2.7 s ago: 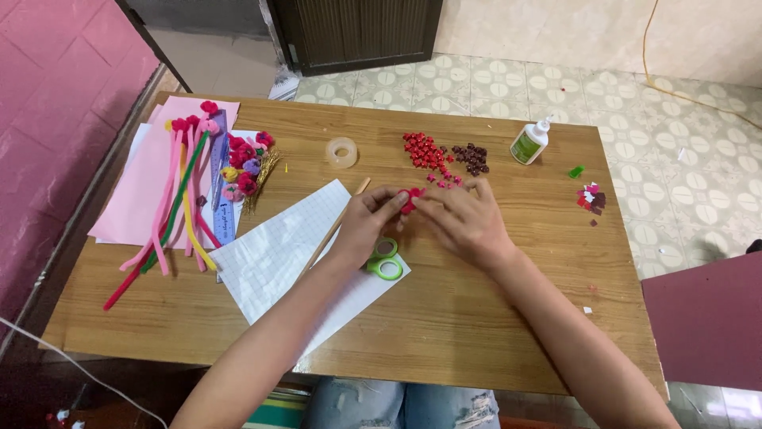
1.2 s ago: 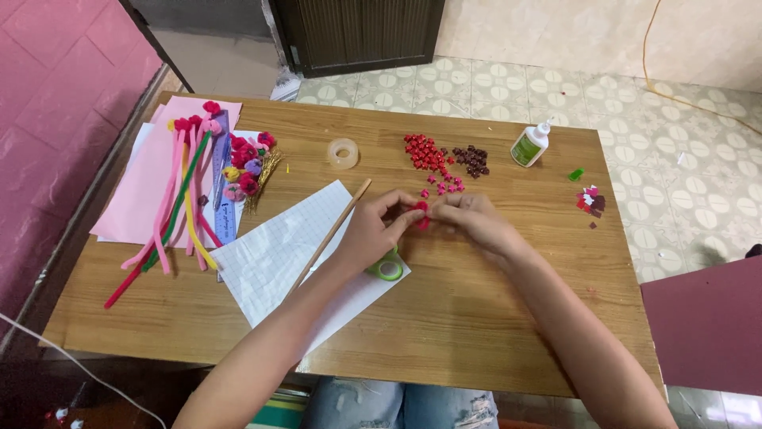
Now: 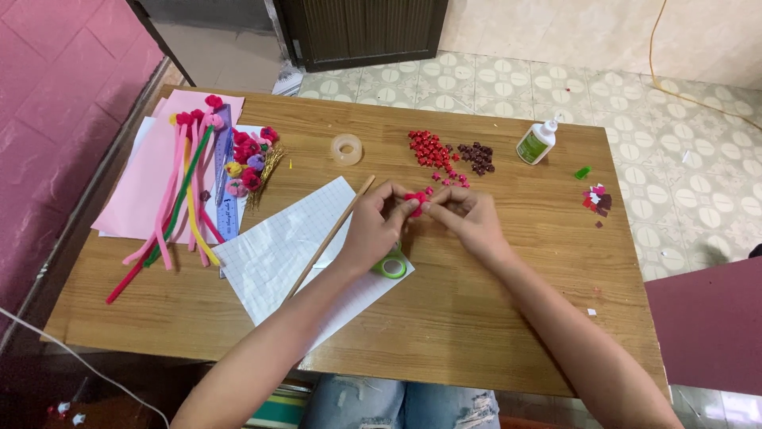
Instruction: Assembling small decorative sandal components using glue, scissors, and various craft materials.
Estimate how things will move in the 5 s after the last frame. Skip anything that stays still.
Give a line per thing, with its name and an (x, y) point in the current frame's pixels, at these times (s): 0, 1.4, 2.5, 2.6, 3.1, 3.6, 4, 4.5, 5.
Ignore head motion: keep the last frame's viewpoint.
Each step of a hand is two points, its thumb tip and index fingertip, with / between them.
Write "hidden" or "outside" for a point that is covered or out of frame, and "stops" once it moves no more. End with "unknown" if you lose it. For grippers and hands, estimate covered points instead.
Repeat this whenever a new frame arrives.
red pipe-cleaner flower: (418, 203) (421, 200) (416, 197) (418, 198) (423, 201) (416, 204) (422, 209) (410, 197) (401, 199)
right hand: (425, 209)/(426, 210) (430, 204)/(426, 206) (430, 198)/(425, 188) (429, 199)/(425, 192) (429, 198)/(427, 191) (423, 204)/(421, 192) (430, 201)/(424, 198) (445, 185)/(419, 185) (409, 221)/(404, 197)

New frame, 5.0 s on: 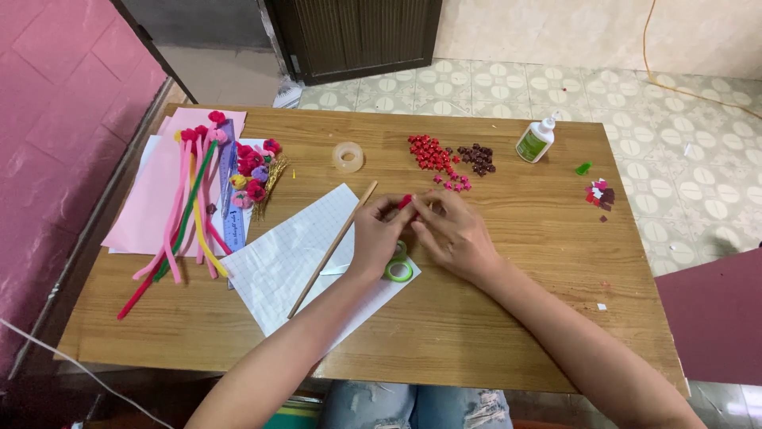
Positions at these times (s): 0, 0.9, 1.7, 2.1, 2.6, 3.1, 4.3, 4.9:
red pipe-cleaner flower: (406, 201) (427, 207) (426, 207) (428, 212) (429, 212) (420, 206) (421, 203) (430, 213)
left hand: (416, 204)/(414, 202) (427, 204)/(424, 204) (427, 207)/(424, 211) (429, 214)/(426, 219) (431, 212)/(425, 212) (421, 208)/(419, 210) (424, 203)/(425, 199) (431, 213)/(435, 212)
right hand: (415, 223)/(409, 199) (432, 203)/(429, 199) (430, 202)/(424, 198) (433, 201)/(430, 203) (434, 200)/(430, 204) (437, 208)/(422, 211) (430, 207)/(422, 192) (432, 205)/(429, 204)

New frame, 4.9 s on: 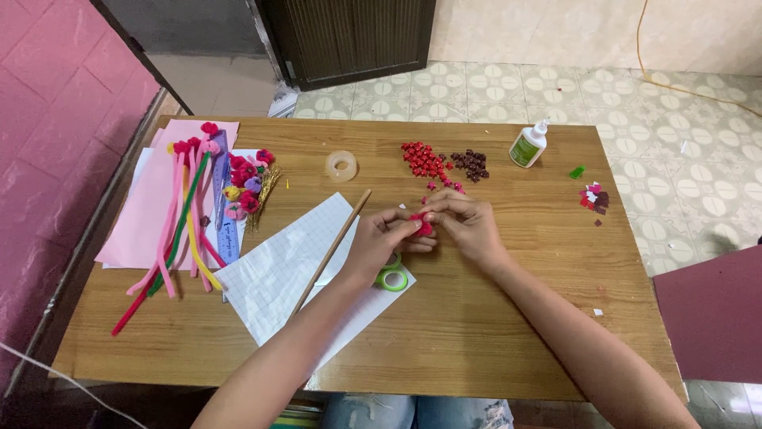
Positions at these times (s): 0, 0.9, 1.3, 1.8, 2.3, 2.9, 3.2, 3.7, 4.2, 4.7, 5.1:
red pipe-cleaner flower: (423, 224) (408, 220) (407, 217) (412, 214) (422, 222) (407, 219) (411, 217) (409, 210) (414, 217) (419, 226) (408, 213)
left hand: (423, 224)/(428, 223) (408, 222)/(409, 216) (407, 218)/(408, 212) (414, 211)/(420, 210) (424, 222)/(421, 223) (412, 223)/(413, 222) (417, 219)/(419, 218) (408, 213)/(413, 204) (415, 218)/(415, 217) (421, 224)/(421, 222) (412, 214)/(411, 210)
right hand: (425, 216)/(422, 215) (409, 242)/(408, 214) (418, 225)/(411, 219) (419, 215)/(417, 205) (425, 215)/(419, 210) (414, 233)/(411, 219) (425, 214)/(419, 230) (415, 220)/(408, 204) (419, 219)/(418, 209) (422, 219)/(422, 217) (436, 197)/(418, 206)

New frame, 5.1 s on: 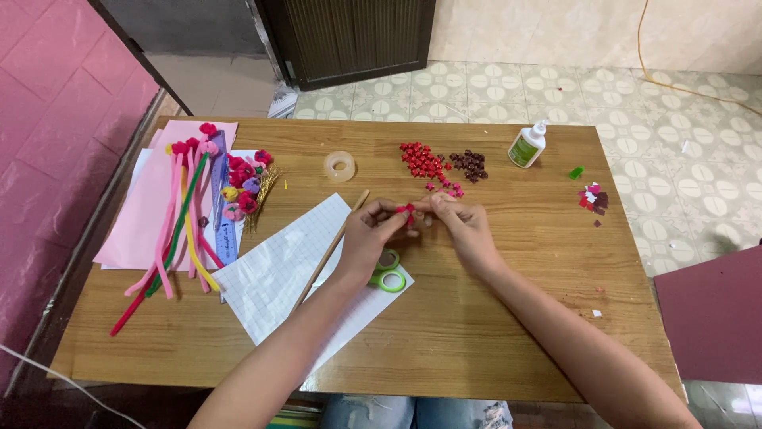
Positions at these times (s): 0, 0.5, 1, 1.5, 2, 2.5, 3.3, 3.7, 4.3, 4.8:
left hand: (409, 215)/(409, 210) (408, 216)/(409, 212) (410, 213)/(411, 203) (415, 212)/(417, 206) (414, 208)/(417, 205) (415, 212)/(415, 201) (407, 204)/(416, 206) (401, 199)/(412, 205) (418, 208)/(424, 208) (413, 206)/(421, 201)
right hand: (434, 198)/(416, 207) (419, 223)/(412, 215) (416, 221)/(411, 202) (417, 219)/(415, 203) (409, 230)/(416, 195) (416, 221)/(417, 199) (415, 223)/(413, 220) (419, 217)/(422, 200) (424, 216)/(424, 216) (423, 212)/(423, 202)

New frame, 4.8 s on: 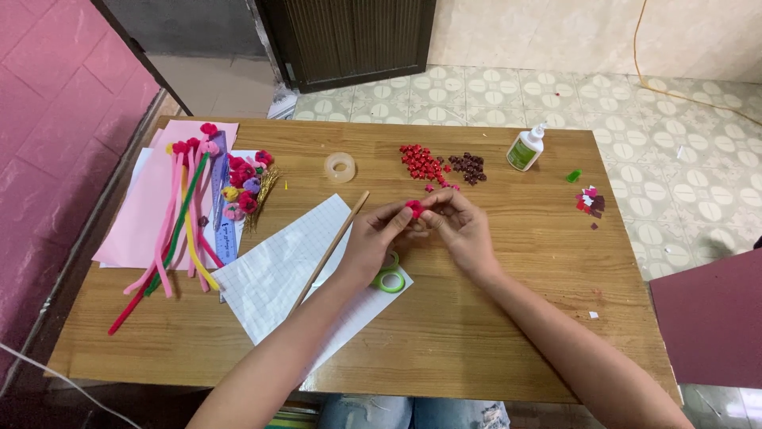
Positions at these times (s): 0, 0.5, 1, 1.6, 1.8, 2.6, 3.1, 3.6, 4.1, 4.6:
red pipe-cleaner flower: (414, 209) (416, 211) (399, 207) (409, 228) stops
white glue bottle with green label: (526, 149) (526, 149) (526, 149) (526, 149) (526, 149) (526, 149) (526, 149) (522, 150) (440, 195) (436, 200)
small dark brown bead: hidden hidden hidden hidden hidden (417, 212) (413, 210) (409, 207) (396, 197) (395, 199)
left hand: (412, 207)/(419, 202) (415, 206)/(426, 203) (412, 212)/(406, 201) (419, 233)/(411, 223) (419, 231)/(412, 216) (414, 213)/(418, 203) (409, 213)/(408, 201) (409, 215)/(406, 202) (395, 202)/(394, 192) (394, 206)/(392, 194)
right hand: (421, 213)/(422, 203) (419, 217)/(418, 201) (493, 165)/(475, 174) (483, 182)/(481, 169) (472, 190)/(477, 180) (419, 219)/(418, 205) (532, 158)/(601, 139) (507, 157)/(533, 149) (433, 207)/(441, 186) (431, 206)/(436, 192)

